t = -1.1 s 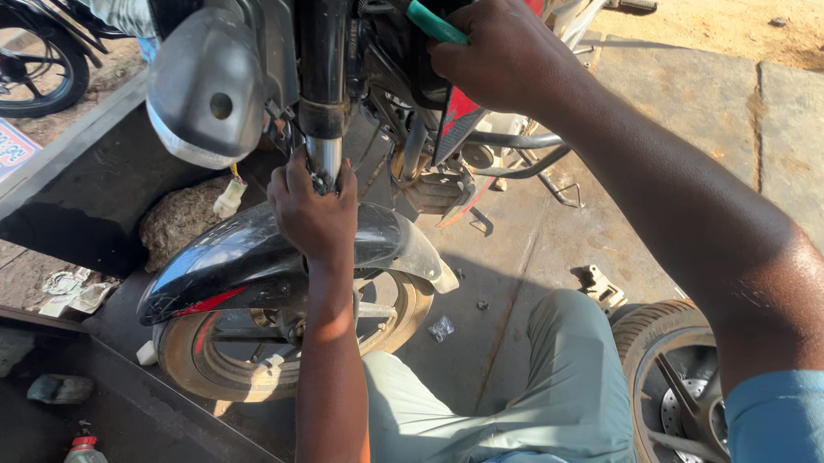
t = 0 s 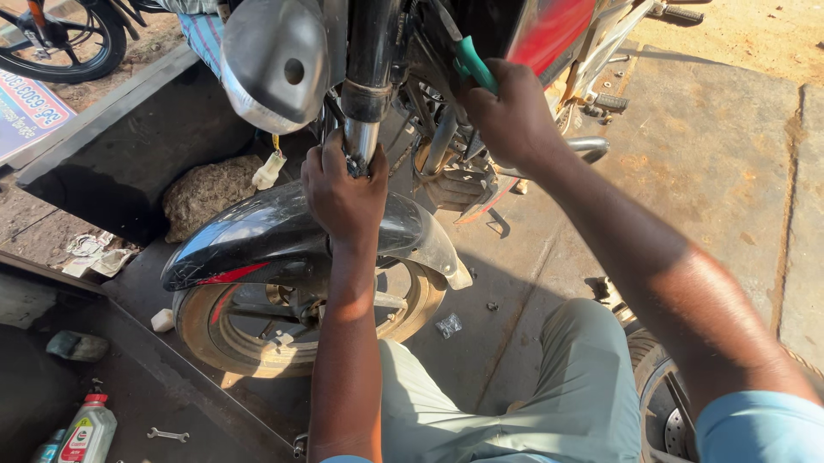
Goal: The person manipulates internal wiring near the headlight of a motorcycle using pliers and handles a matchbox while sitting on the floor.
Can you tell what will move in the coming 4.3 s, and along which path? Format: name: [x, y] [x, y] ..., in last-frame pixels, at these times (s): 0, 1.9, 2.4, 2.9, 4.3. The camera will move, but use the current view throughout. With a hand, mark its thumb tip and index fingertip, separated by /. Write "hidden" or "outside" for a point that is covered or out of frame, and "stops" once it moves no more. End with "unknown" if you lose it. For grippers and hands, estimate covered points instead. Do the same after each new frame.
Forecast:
green-handled pliers: [469, 58] hidden [457, 105] [455, 242] [460, 114]

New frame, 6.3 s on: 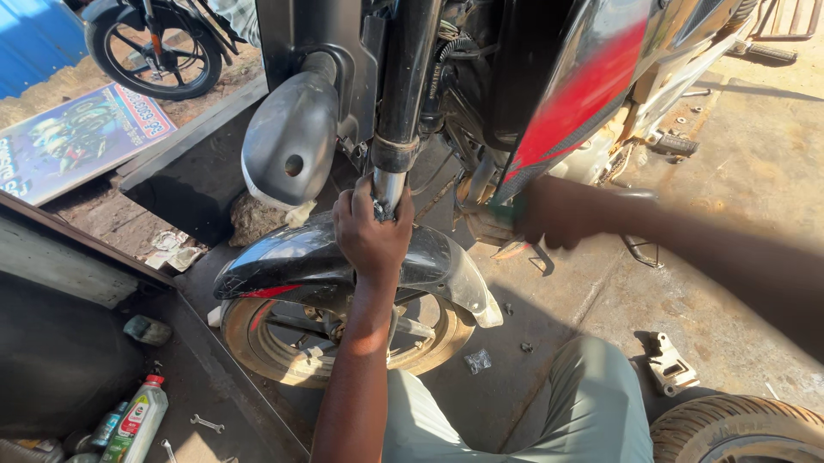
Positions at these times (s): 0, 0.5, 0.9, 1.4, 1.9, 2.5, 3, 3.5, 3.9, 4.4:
green-handled pliers: [507, 211] [505, 105] [503, 91] [501, 109] [505, 93] [496, 99] [502, 95] [509, 65] [539, 59] [512, 63]
right hand: [519, 213]/[525, 213] [512, 150]/[508, 150] [509, 132]/[521, 137] [513, 140]/[521, 142] [500, 134]/[481, 125] [502, 138]/[488, 134] [498, 130]/[497, 139] [534, 99]/[546, 104] [547, 102]/[537, 97] [517, 107]/[520, 95]

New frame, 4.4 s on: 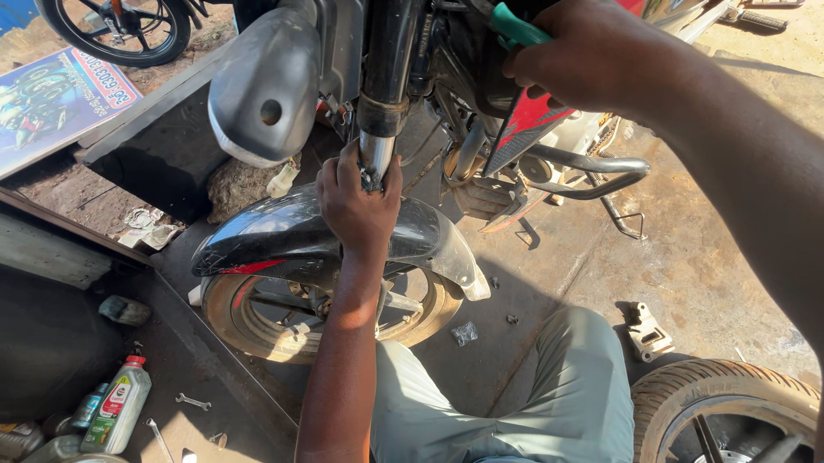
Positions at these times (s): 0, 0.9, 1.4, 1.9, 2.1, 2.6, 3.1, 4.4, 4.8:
green-handled pliers: [509, 23] [530, 30] [491, 74] [493, 57] [492, 56] [458, 98] [489, 65] [488, 62] [467, 88]
right hand: [513, 71]/[516, 59] [528, 58]/[522, 37] [512, 109]/[494, 97] [485, 109]/[483, 94] [488, 105]/[483, 94] [465, 136]/[459, 128] [514, 96]/[478, 78] [507, 101]/[484, 83] [464, 140]/[455, 124]

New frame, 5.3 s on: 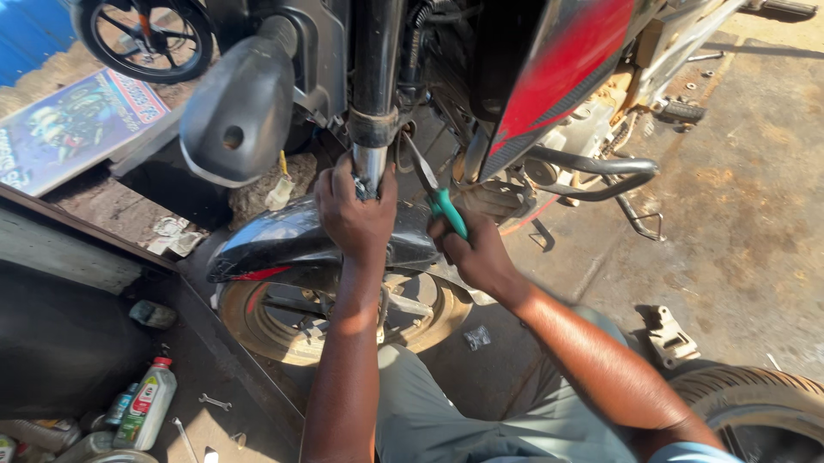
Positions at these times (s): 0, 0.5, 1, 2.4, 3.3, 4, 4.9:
green-handled pliers: [439, 202] [495, 358] [493, 369] stops
left hand: [389, 164]/[351, 153] [389, 167]/[350, 155] [389, 169]/[346, 156] [420, 17]/[409, 10] [433, 69]/outside outside [438, 6]/outside
right hand: [451, 230]/[439, 225] [499, 374]/[503, 369] [534, 221]/[532, 207] outside outside outside outside

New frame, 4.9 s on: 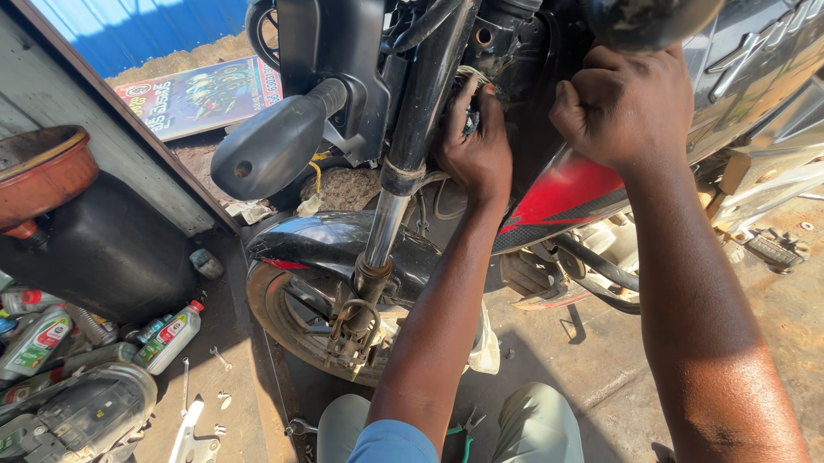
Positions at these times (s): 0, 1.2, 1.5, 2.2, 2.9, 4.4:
small shiny crumpled wrapper: hidden [479, 156] [474, 161] [465, 171] hidden hidden
left hand: [490, 95]/[480, 78] [504, 140]/[496, 128] [496, 108]/[515, 120] [490, 154]/[488, 135] [501, 143]/[487, 109] [468, 85]/[466, 78]
right hand: [584, 98]/[588, 109] [572, 94]/[585, 105] [572, 95]/[584, 107] [565, 86]/[578, 96] [466, 98]/[486, 83] [530, 94]/[540, 105]

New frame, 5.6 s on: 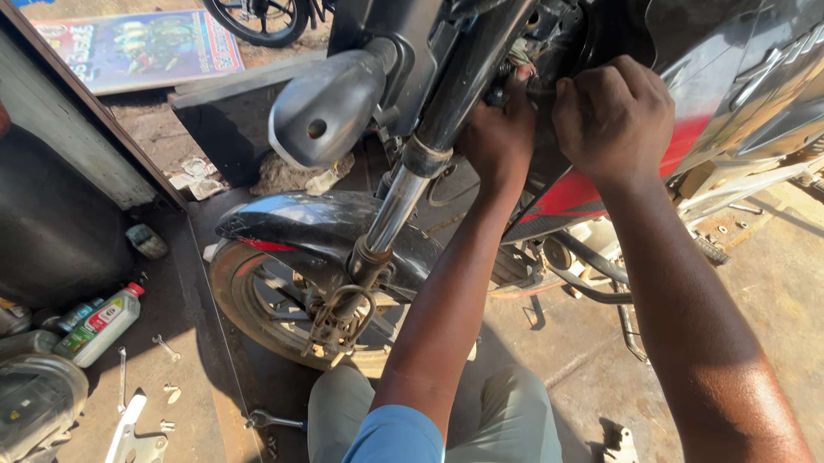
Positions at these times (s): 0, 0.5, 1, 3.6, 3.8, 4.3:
yellow matchbox: hidden hidden hidden [241, 265] [406, 304] [439, 263]
motorcycle wiring bundle: [521, 58] [510, 54] hidden hidden [500, 57] [500, 57]
left hand: [527, 72]/[487, 79] [515, 82]/[488, 90] [503, 92]/[496, 107] [265, 232]/[240, 214] [384, 294]/[377, 275] [429, 259]/[440, 236]
right hand: [573, 87]/[584, 101] [517, 74]/[529, 63] [507, 80]/[513, 69] [595, 109]/[593, 105] [584, 88]/[578, 83] [559, 151]/[560, 132]

